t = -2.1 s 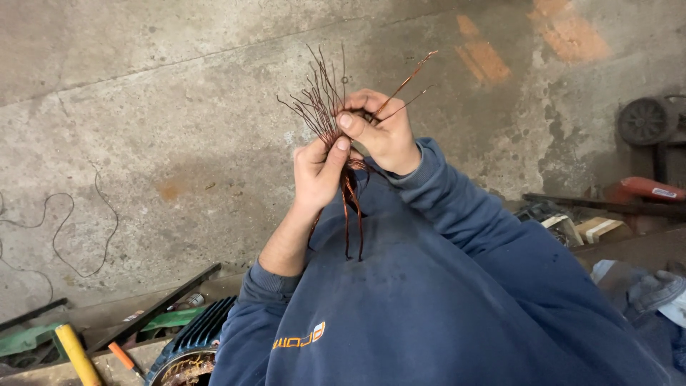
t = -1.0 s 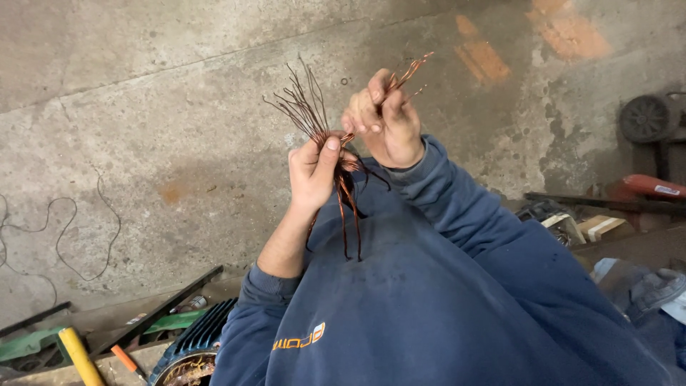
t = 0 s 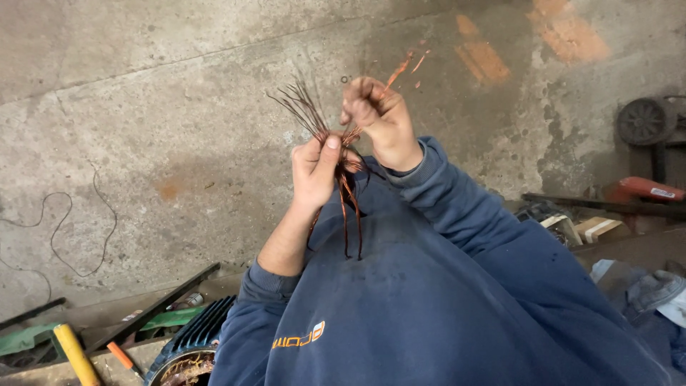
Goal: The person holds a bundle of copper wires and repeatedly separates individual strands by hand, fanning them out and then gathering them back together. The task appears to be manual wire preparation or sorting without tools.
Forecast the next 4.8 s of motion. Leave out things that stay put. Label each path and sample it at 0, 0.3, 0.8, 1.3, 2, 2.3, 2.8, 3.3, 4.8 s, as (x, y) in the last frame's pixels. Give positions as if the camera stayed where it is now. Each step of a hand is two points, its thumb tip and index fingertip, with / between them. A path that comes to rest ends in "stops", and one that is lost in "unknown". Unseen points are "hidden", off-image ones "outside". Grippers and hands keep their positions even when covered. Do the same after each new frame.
bundle of copper wires: (340, 155) (325, 161) (321, 167) (338, 185) (307, 146) (295, 142) (321, 148) (310, 142) (291, 139)
left hand: (336, 138)/(349, 140) (314, 130)/(333, 141) (332, 132)/(337, 145) (368, 174)/(366, 169) (330, 152)/(329, 138) (324, 145)/(323, 133) (345, 164)/(343, 149) (335, 152)/(328, 137) (308, 137)/(301, 124)
right hand: (358, 103)/(351, 106) (384, 107)/(374, 126) (350, 140)/(334, 140) (391, 176)/(389, 188) (364, 150)/(366, 164) (367, 150)/(356, 157) (384, 166)/(380, 177) (387, 151)/(379, 160) (377, 142)/(385, 122)

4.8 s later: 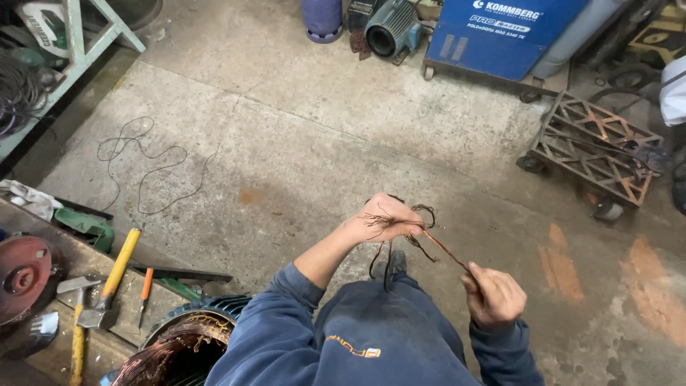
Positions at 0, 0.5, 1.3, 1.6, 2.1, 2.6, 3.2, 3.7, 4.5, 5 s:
bundle of copper wires: (403, 227) (401, 214) (385, 231) (410, 232) (417, 244) (429, 248) stops
left hand: (419, 234)/(420, 223) (413, 198)/(414, 208) (403, 199)/(406, 223) (427, 207)/(428, 222) (428, 232)/(439, 235) (435, 238)/(435, 254) (429, 234)/(433, 249) (429, 239)/(438, 251) (432, 235)/(443, 246) (433, 239)/(440, 255)
right hand: (462, 274)/(477, 264) (483, 272)/(471, 276) (445, 312)/(435, 313) (424, 281)/(418, 290) (448, 314)/(441, 289) (450, 223)/(446, 227) (453, 226)/(443, 225) (451, 224)/(449, 209) (467, 232)/(464, 213) (445, 225)/(441, 226)

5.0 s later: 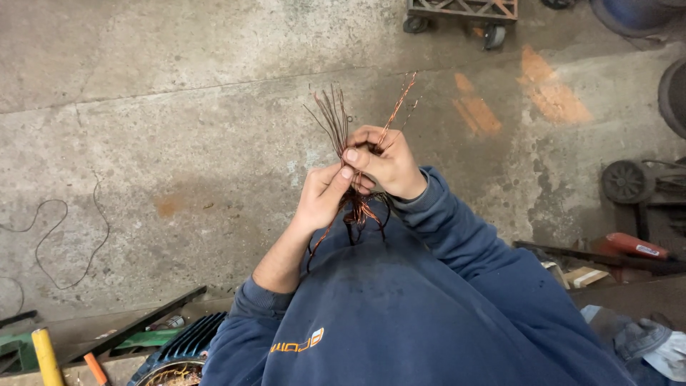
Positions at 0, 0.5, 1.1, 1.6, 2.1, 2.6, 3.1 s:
bundle of copper wires: (350, 182) (349, 182) (351, 182) (354, 184) (349, 179) (343, 180) (334, 190)
left hand: (348, 169)/(365, 178) (345, 166)/(362, 176) (346, 165)/(364, 163) (350, 169)/(368, 174) (343, 162)/(362, 160) (347, 163)/(357, 166) (359, 184)/(364, 178)
right hand: (349, 154)/(347, 155) (353, 145)/(350, 146) (364, 141)/(364, 133) (354, 148)/(353, 152) (364, 142)/(362, 141) (406, 139)/(407, 113) (395, 158)/(379, 155)

